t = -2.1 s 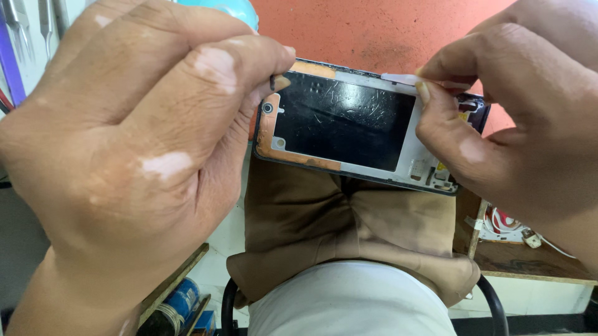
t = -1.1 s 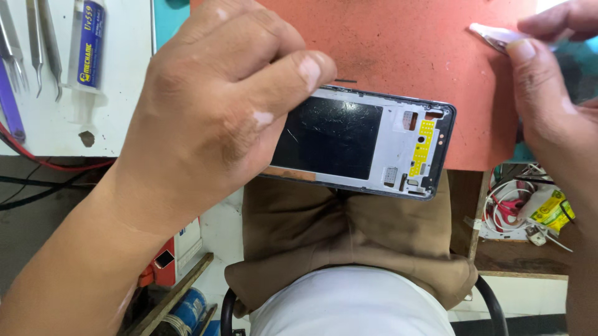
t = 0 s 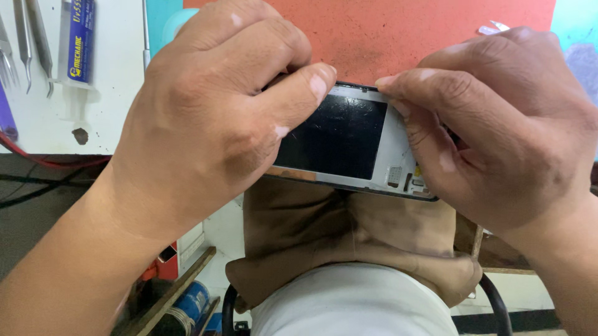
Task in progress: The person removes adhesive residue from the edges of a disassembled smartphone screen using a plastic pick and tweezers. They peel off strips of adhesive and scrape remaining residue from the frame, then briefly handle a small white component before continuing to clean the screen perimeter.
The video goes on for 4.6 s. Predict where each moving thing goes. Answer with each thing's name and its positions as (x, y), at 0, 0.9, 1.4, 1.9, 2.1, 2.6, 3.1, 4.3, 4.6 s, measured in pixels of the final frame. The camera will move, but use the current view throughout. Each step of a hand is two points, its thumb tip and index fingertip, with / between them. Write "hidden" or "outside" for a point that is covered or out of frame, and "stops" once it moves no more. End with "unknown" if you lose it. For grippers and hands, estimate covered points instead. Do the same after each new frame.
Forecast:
disassembled smartphone frame: (348, 139) (349, 139) (352, 140) (353, 140) (351, 140) (351, 140) (350, 142) (330, 136) (333, 138)
left hand: (284, 92)/(308, 82) (289, 95)/(311, 79) (296, 99)/(317, 78) (295, 102)/(317, 79) (300, 103)/(316, 86) (298, 108)/(315, 88) (292, 115)/(302, 104) (209, 113)/(213, 79) (205, 122)/(216, 78)
right hand: (411, 95)/(401, 96) (412, 99)/(392, 87) (425, 115)/(384, 88) (423, 112)/(379, 87) (424, 118)/(382, 91) (420, 121)/(376, 90) (409, 105)/(390, 88) (429, 118)/(357, 80) (426, 119)/(357, 85)

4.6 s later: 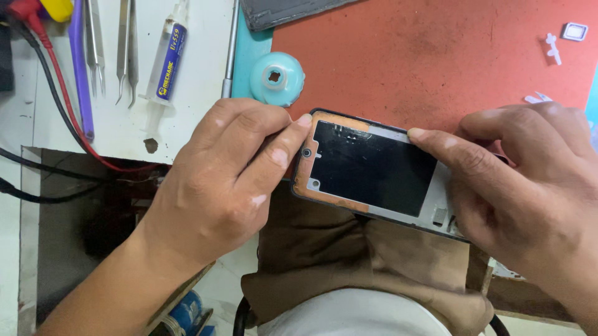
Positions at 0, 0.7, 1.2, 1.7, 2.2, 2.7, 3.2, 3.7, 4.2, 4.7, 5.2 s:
disassembled smartphone frame: (392, 175) (388, 173) (387, 174) (389, 175) (388, 178) (386, 176) (382, 193) (365, 249) (327, 250) (328, 244) (326, 245)
left hand: (281, 149)/(304, 115) (287, 147)/(324, 102) (305, 151)/(346, 116) (357, 156)/(381, 132) (380, 157)/(389, 140) (375, 150)/(403, 117) (268, 256)/(260, 217) (296, 248)/(398, 216) (261, 206)/(377, 227) (269, 202)/(377, 229) (270, 201)/(374, 226)
right hand: (471, 166)/(417, 132) (468, 169)/(413, 137) (463, 169)/(412, 138) (461, 166)/(413, 136) (460, 145)/(461, 122) (457, 159)/(438, 138) (412, 262)/(481, 168) (421, 269)/(426, 237) (446, 205)/(403, 161) (438, 215)/(380, 156) (450, 195)/(367, 158)

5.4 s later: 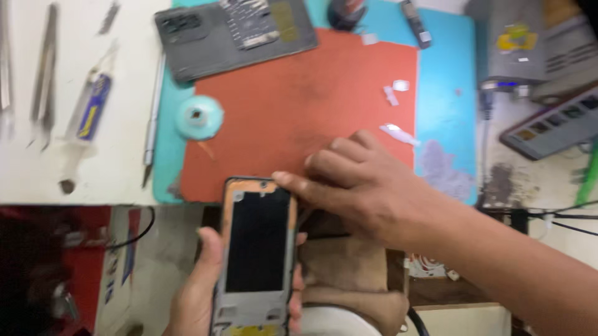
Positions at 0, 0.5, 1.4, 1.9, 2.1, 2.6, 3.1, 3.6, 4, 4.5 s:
disassembled smartphone frame: (254, 265) (245, 250) (283, 224) (280, 156) (279, 147) stops
long white plastic pick: (400, 134) (400, 134) (417, 125) (440, 134) (482, 147) (488, 169) (448, 178) (435, 182) (432, 190) (428, 196)
small white plastic piece: (391, 95) (391, 95) (391, 95) (391, 95) (391, 95) (408, 125) (429, 160) (429, 169) (432, 178) (426, 184)
left hand: (202, 222)/(301, 232) (206, 217)/(292, 225) (331, 313)/(277, 179) (339, 217)/(321, 118) (377, 137)/(410, 93) (450, 74)/(439, 75) (488, 180)/(477, 190) (482, 192)/(469, 200) (486, 208)/(466, 213) (479, 212)/(461, 215)
right hand: (326, 216)/(268, 174) (338, 200)/(290, 171) (430, 142)/(440, 125) (462, 143)/(467, 140) (510, 163)/(510, 157) (515, 190)/(517, 179) (486, 205)/(487, 192) (471, 210)/(473, 202) (470, 220)/(470, 210) (465, 225)/(466, 212)

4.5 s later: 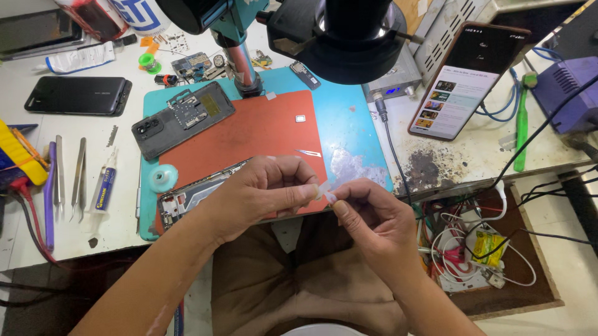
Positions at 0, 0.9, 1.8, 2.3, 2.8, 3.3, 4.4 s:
disassembled smartphone frame: (214, 198) (214, 198) (214, 198) (214, 198) (214, 198) (214, 198) (242, 270)
long white plastic pick: (332, 198) (319, 219) (356, 157) (379, 22) hidden hidden hidden
small white plastic piece: (323, 189) (308, 217) (348, 156) (368, 20) hidden hidden hidden
left hand: (313, 191)/(311, 198) (302, 213)/(295, 208) (346, 158)/(351, 147) (370, 21)/(366, 16) (406, 37)/(417, 28) (274, 144)/(264, 101) (178, 277)/(259, 232)
right hand: (337, 207)/(336, 198) (327, 227)/(327, 220) (382, 229)/(384, 219) unknown

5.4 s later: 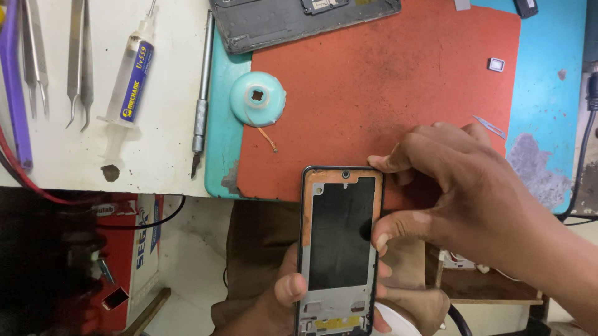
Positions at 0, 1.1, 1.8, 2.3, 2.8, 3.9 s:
disassembled smartphone frame: (339, 256) (297, 285) (264, 274) (326, 302) (347, 285) (359, 287)
curved metal tweezers: (79, 58) (79, 58) (143, 59) outside outside (533, 220)
left hand: (298, 271)/(368, 238) outside/(324, 253) (236, 311)/(267, 240) outside/(356, 277) (299, 300)/(392, 265) (303, 321)/(370, 259)
right hand: (381, 244)/(405, 183) (413, 138)/(413, 143) (123, 95)/(88, 100) unknown

